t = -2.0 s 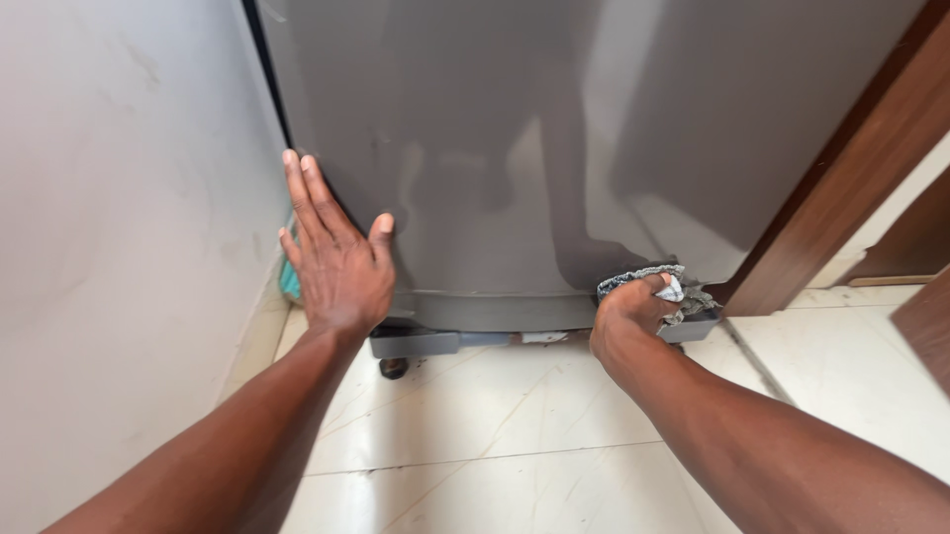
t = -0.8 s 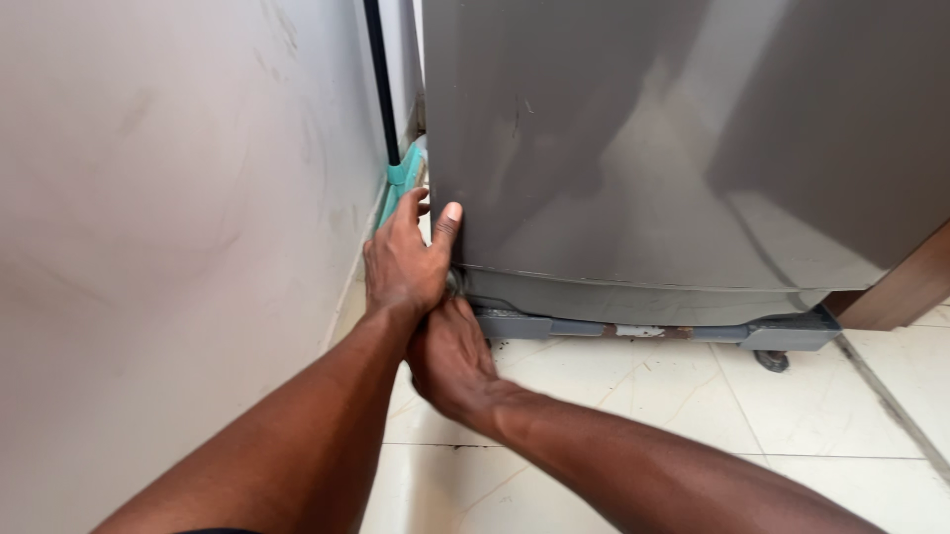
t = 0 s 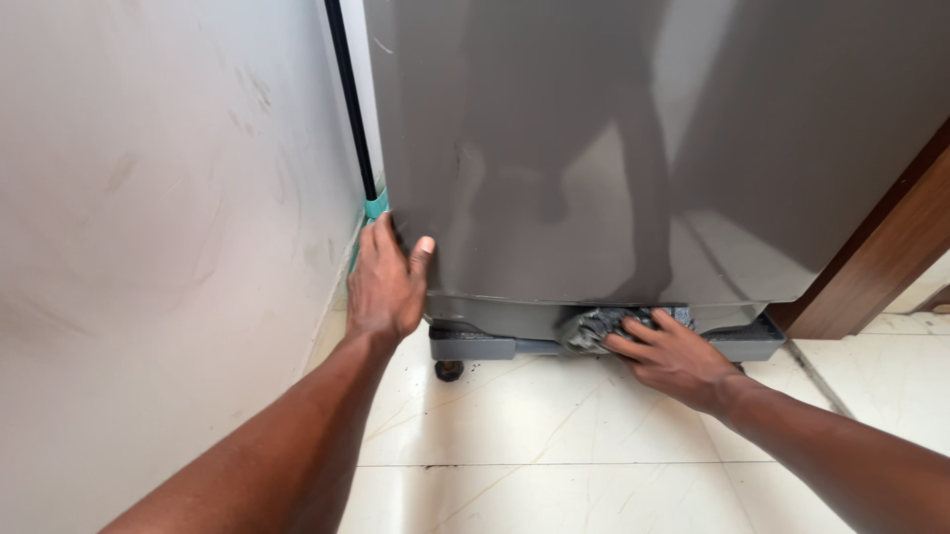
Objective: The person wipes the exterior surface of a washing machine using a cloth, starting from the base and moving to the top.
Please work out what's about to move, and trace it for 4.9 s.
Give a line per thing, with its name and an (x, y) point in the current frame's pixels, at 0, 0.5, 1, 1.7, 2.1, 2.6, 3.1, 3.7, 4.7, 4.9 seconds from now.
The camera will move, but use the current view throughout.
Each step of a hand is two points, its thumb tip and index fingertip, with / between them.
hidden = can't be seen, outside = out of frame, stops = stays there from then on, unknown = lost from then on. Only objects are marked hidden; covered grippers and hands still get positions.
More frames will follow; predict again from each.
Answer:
grey and white cloth: (616, 328) (447, 296) (480, 223) (819, 222) (919, 108) (608, 6) (410, 12) outside outside outside
left hand: (426, 240)/(381, 214) (355, 215)/(381, 227) (386, 134)/(302, 119) (410, 121)/(348, 67) (420, 123)/(367, 54) (387, 111)/(383, 55) (383, 5)/outside (448, 19)/outside (507, 27)/outside (506, 21)/outside
right hand: (665, 375)/(656, 371) (448, 344)/(404, 336) (516, 283)/(477, 244) (758, 267)/(829, 209) (828, 129)/(944, 71) (551, 153)/(555, 46) (428, 142)/(400, 69) (753, 32)/outside outside outside

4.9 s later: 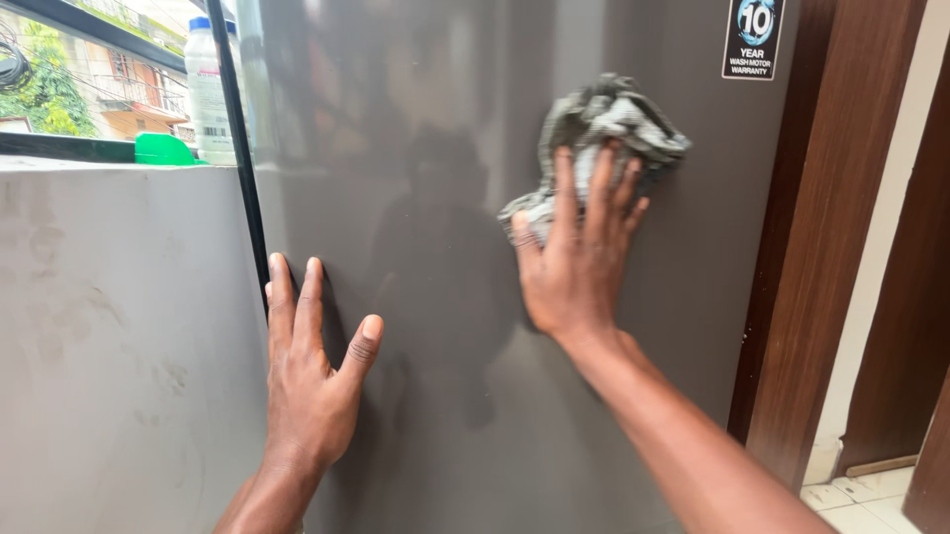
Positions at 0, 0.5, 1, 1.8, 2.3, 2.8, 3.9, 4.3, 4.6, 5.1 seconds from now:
grey and white cloth: (598, 148) (308, 260) (397, 284) (661, 282) (723, 358) (642, 320) (408, 410) (545, 364) (633, 348) (698, 428)
left hand: (379, 319)/(311, 264) (308, 296)/(255, 268) (336, 296)/(276, 249) (344, 312)/(276, 256) (337, 368)/(261, 333) (348, 368)/(270, 331) (351, 382)/(282, 337) (375, 414)/(283, 347) (365, 407)/(282, 353) (372, 406)/(290, 351)
right hand: (513, 216)/(565, 148) (324, 378)/(287, 320) (422, 373)/(388, 319) (614, 332)/(643, 280) (696, 343)/(787, 328) (582, 342)/(619, 297) (442, 479)/(396, 455) (541, 445)/(526, 392) (597, 422)/(606, 356) (680, 412)/(739, 406)

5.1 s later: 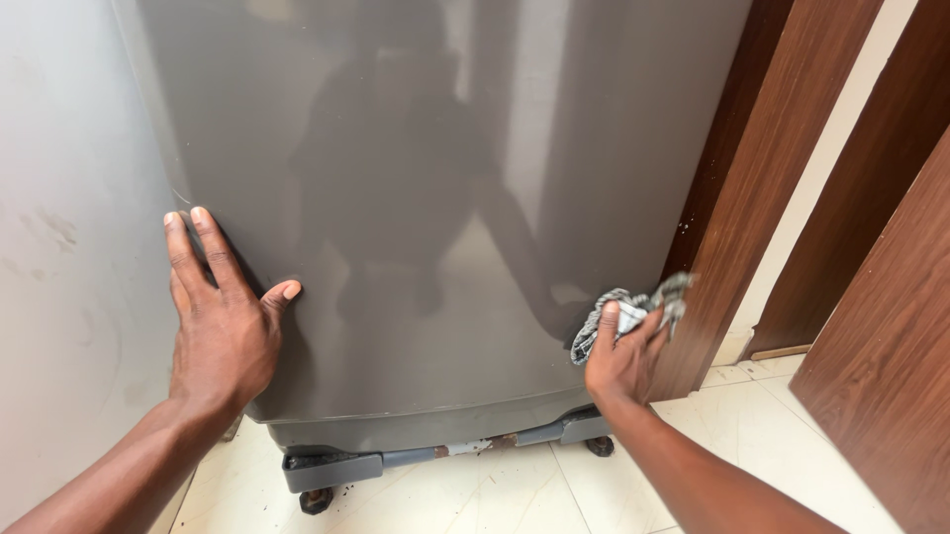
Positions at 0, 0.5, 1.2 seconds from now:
grey and white cloth: (626, 316) (549, 367) (340, 384)
left hand: (294, 277)/(190, 211) (298, 274)/(187, 208) (251, 292)/(195, 278)
right hand: (613, 301)/(668, 298) (530, 332)/(576, 360) (300, 442)/(263, 418)

